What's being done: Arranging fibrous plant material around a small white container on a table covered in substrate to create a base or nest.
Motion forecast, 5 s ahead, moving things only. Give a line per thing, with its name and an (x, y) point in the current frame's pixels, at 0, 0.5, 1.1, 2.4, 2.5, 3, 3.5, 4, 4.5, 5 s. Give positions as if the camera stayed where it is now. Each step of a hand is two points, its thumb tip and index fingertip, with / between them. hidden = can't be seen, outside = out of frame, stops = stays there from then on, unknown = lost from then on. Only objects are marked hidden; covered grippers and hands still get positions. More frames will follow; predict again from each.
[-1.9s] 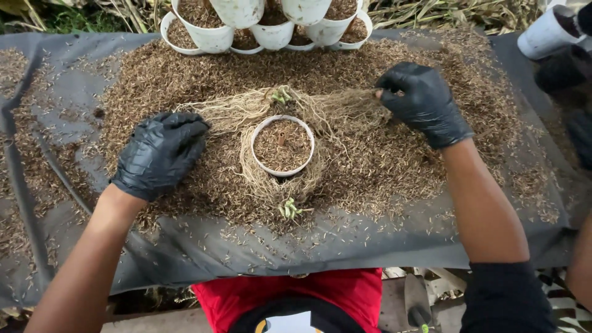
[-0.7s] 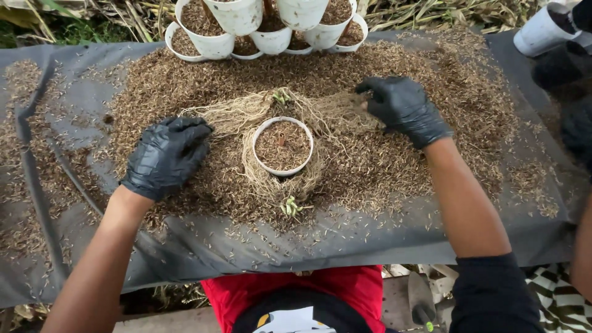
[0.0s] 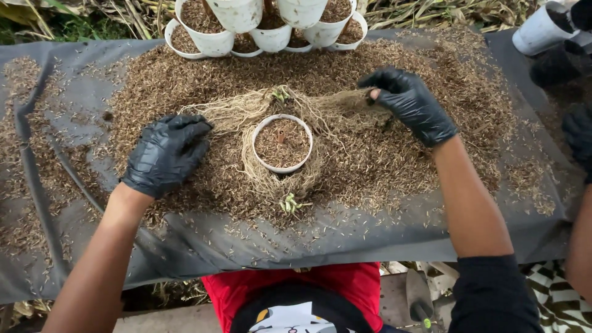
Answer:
left hand: (208, 144)/(211, 129) (207, 140)/(211, 123) (209, 142)/(210, 127) (208, 149)/(209, 129) (208, 149)/(209, 130) (226, 134)/(234, 124) (255, 120)/(264, 107) (256, 126)/(258, 118) (252, 123)/(255, 110) (261, 126)/(261, 116)
right hand: (367, 97)/(365, 85) (420, 74)/(412, 73) (521, 38)/(525, 34) (317, 136)/(324, 118) (320, 131)/(329, 117) (321, 131)/(322, 120) (320, 126)/(320, 117) (321, 128)/(320, 121) (323, 123)/(321, 119) (326, 123)/(324, 117)

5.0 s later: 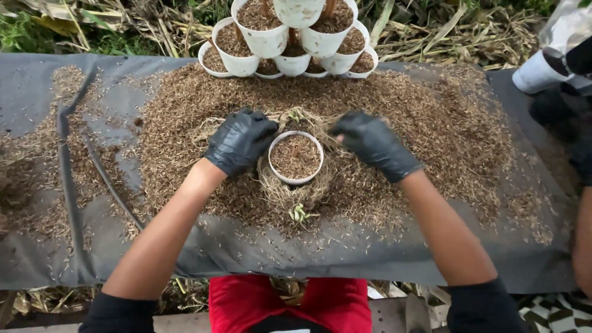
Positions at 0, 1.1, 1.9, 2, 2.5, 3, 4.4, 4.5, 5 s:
left hand: (276, 140)/(277, 131) (281, 118)/(281, 105) (285, 120)/(281, 114) (285, 117)/(282, 111) (290, 123)/(287, 112) (288, 124)/(286, 118) (293, 123)/(287, 124) (291, 121)/(285, 128) (289, 128)/(285, 121)
right hand: (335, 142)/(334, 136) (316, 123)/(318, 113) (312, 111)/(313, 110) (307, 115)/(309, 113) (309, 106)/(312, 104) (320, 103)/(320, 97) (344, 140)/(342, 141) (406, 131)/(380, 138) (343, 128)/(336, 119)

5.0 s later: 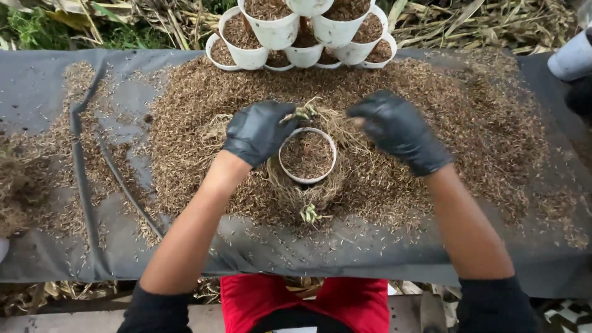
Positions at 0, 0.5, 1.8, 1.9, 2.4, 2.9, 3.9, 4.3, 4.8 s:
left hand: (300, 124)/(296, 117) (279, 141)/(280, 136) (258, 135)/(256, 126) (253, 132)/(250, 122) (230, 129)/(229, 121) (232, 127)/(232, 122) (262, 133)/(256, 124) (259, 129)/(253, 123) (254, 135)/(248, 123)
right hand: (357, 124)/(349, 114) (347, 148)/(348, 139) (357, 138)/(357, 127) (362, 140)/(364, 124) (375, 129)/(377, 121) (370, 137)/(371, 131) (358, 130)/(359, 124) (377, 134)/(375, 127) (372, 132)/(371, 122)

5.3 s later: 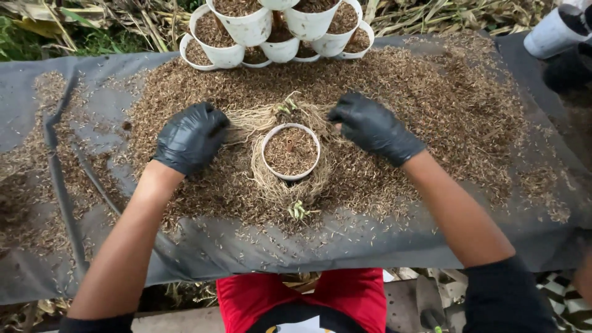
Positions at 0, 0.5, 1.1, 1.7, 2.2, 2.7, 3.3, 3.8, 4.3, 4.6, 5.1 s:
left hand: (228, 135)/(223, 128) (238, 133)/(236, 127) (249, 131)/(247, 121) (247, 132)/(242, 120) (247, 134)/(248, 123) (260, 140)/(260, 132) (260, 137)/(266, 131) (270, 126)/(272, 112) (269, 121)/(270, 104) (270, 129)/(272, 110) (270, 133)/(269, 119)
right hand: (334, 130)/(333, 124) (334, 126)/(336, 120) (331, 131)/(331, 117) (339, 131)/(339, 119) (344, 133)/(342, 122) (331, 142)/(332, 140) (311, 132)/(312, 120) (309, 130)/(309, 113) (314, 126)/(313, 110) (316, 129)/(316, 112) (316, 130)/(316, 117)

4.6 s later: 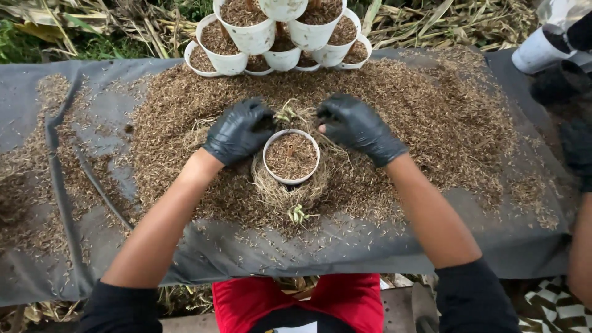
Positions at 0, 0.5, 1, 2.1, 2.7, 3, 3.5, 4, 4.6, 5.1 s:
left hand: (273, 134)/(275, 115) (273, 137)/(273, 124) (264, 134)/(264, 124) (241, 141)/(239, 124) (245, 146)/(242, 134) (243, 160)/(240, 153) (222, 230)/(221, 220) (311, 257)/(315, 242) (294, 261)/(300, 247) (272, 259)/(269, 245)
right hand: (318, 135)/(317, 118) (318, 136)/(317, 123) (338, 134)/(336, 124) (348, 140)/(350, 120) (348, 142)/(346, 125) (359, 150)/(358, 143) (379, 227)/(368, 223) (331, 236)/(316, 225) (321, 258)/(304, 248) (312, 260)/(302, 244)

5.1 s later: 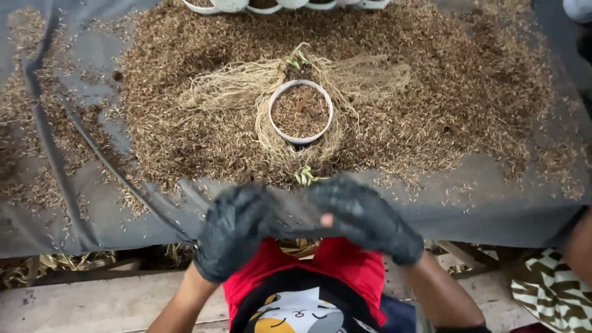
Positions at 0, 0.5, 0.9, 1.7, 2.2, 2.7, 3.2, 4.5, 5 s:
left hand: (275, 221)/(272, 207) (279, 215)/(280, 196) (267, 211)/(272, 196) (352, 229)/(358, 200) (387, 222)/(390, 205) (402, 214)/(401, 183) (408, 223)/(405, 201) (437, 270)/(442, 240) (417, 279)/(432, 254)
right hand: (317, 224)/(307, 207) (299, 222)/(288, 193) (324, 219)/(314, 196) (364, 202)/(355, 184) (407, 206)/(400, 200) (411, 192)/(403, 178) (420, 224)/(419, 211) (515, 173)/(524, 157) (577, 144)/(585, 141)

